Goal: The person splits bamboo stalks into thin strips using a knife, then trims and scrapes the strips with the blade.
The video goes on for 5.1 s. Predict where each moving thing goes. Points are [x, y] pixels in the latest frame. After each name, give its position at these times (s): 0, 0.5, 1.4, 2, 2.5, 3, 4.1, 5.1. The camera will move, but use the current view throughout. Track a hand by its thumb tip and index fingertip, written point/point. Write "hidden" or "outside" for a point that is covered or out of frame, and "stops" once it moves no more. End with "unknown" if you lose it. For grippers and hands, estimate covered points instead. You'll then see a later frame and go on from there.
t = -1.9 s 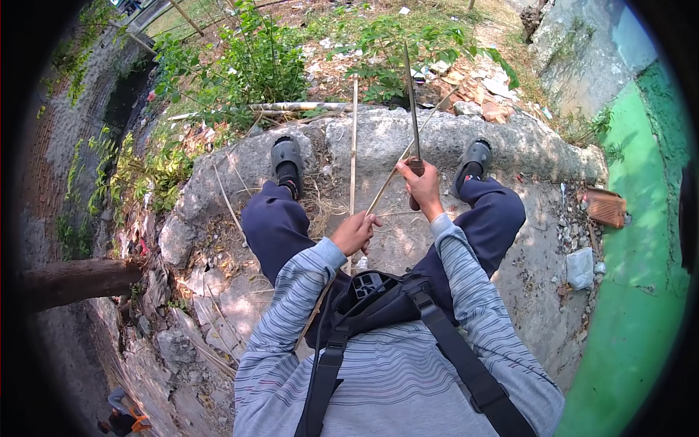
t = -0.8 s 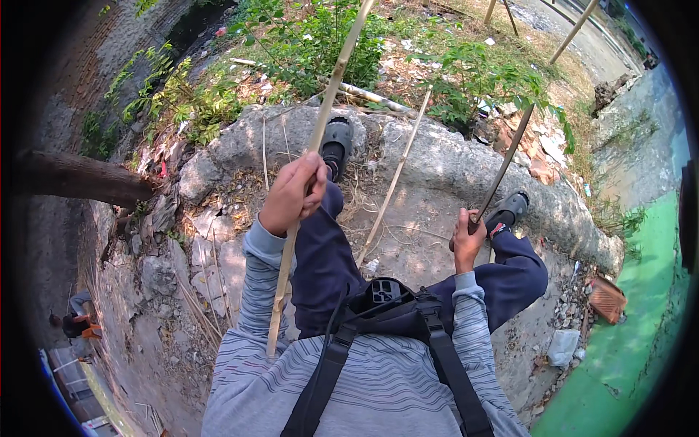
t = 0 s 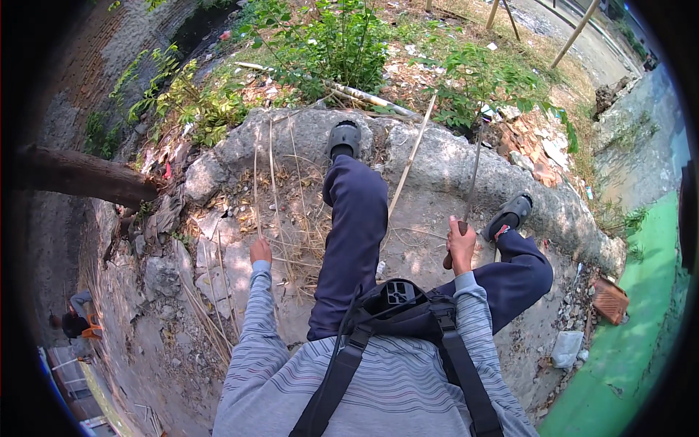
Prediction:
long knife with wooden handle: [471, 191] [463, 195] [470, 166] [418, 195] [410, 209] [414, 205] [426, 209] [417, 207]
long bamboo strip: [257, 191] [254, 189] [373, 64] [424, 172] [416, 170] stops
shorter bamboo strip: [406, 169] [406, 169] [406, 169] [406, 169] [435, 209] [432, 206] [437, 211] [437, 210]
left hand: [262, 237]/[266, 244] [260, 237]/[260, 245] [331, 131]/[330, 156] [404, 232]/[400, 244] [405, 241]/[401, 254] [404, 241]/[397, 252] [408, 245]/[402, 256] [406, 247]/[401, 260]
right hand: [452, 217]/[454, 230] [447, 218]/[447, 229] [451, 214]/[455, 221] [431, 234]/[438, 235] [431, 247]/[437, 243] [428, 240]/[435, 239] [429, 243]/[433, 245] [423, 248]/[430, 245]

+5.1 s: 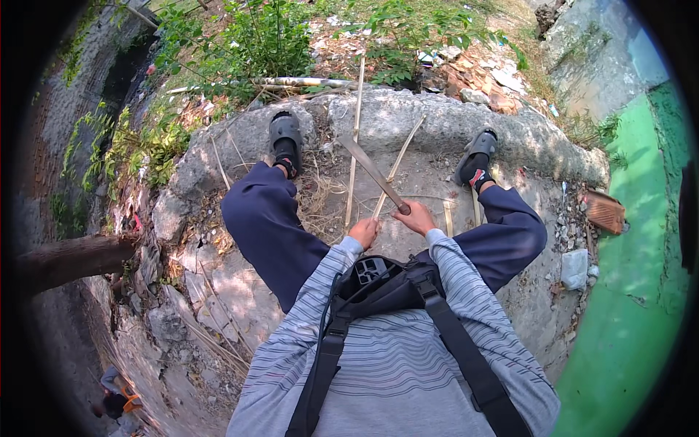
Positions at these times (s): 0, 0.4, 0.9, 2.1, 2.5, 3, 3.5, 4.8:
long knife with wooden handle: [375, 175] [370, 176] [365, 177] [371, 167] [388, 148] [372, 162] [378, 161] [375, 172]
shorter bamboo strip: [392, 174] [394, 173] [398, 171] [390, 170] [405, 158] [397, 160] [394, 167] [391, 173]
right hand: [394, 214]/[400, 208] [396, 215]/[401, 213] [398, 214]/[402, 213] [396, 209]/[403, 210] [399, 200]/[404, 203] [402, 201]/[405, 200] [398, 208]/[402, 207] [400, 211]/[404, 210]

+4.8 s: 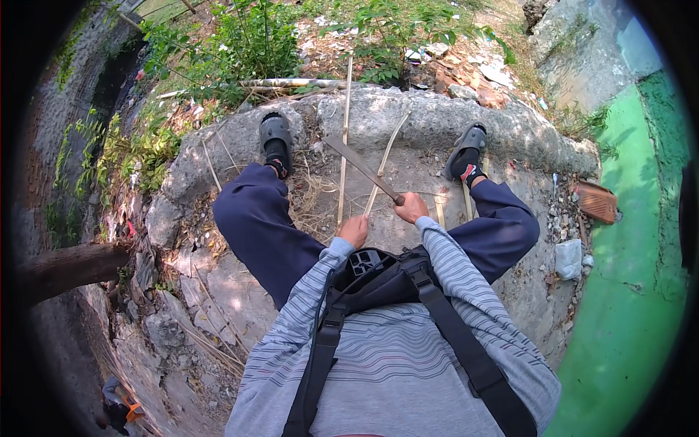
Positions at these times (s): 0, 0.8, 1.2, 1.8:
long knife with wooden handle: [365, 169] [369, 159] [382, 155] [383, 151]
left hand: [365, 215]/[362, 225] [364, 216]/[366, 223] [361, 215]/[363, 217] [361, 206]/[353, 206]
right hand: [391, 206]/[395, 206] [382, 206]/[389, 210] [382, 196]/[387, 205] [382, 195]/[386, 201]

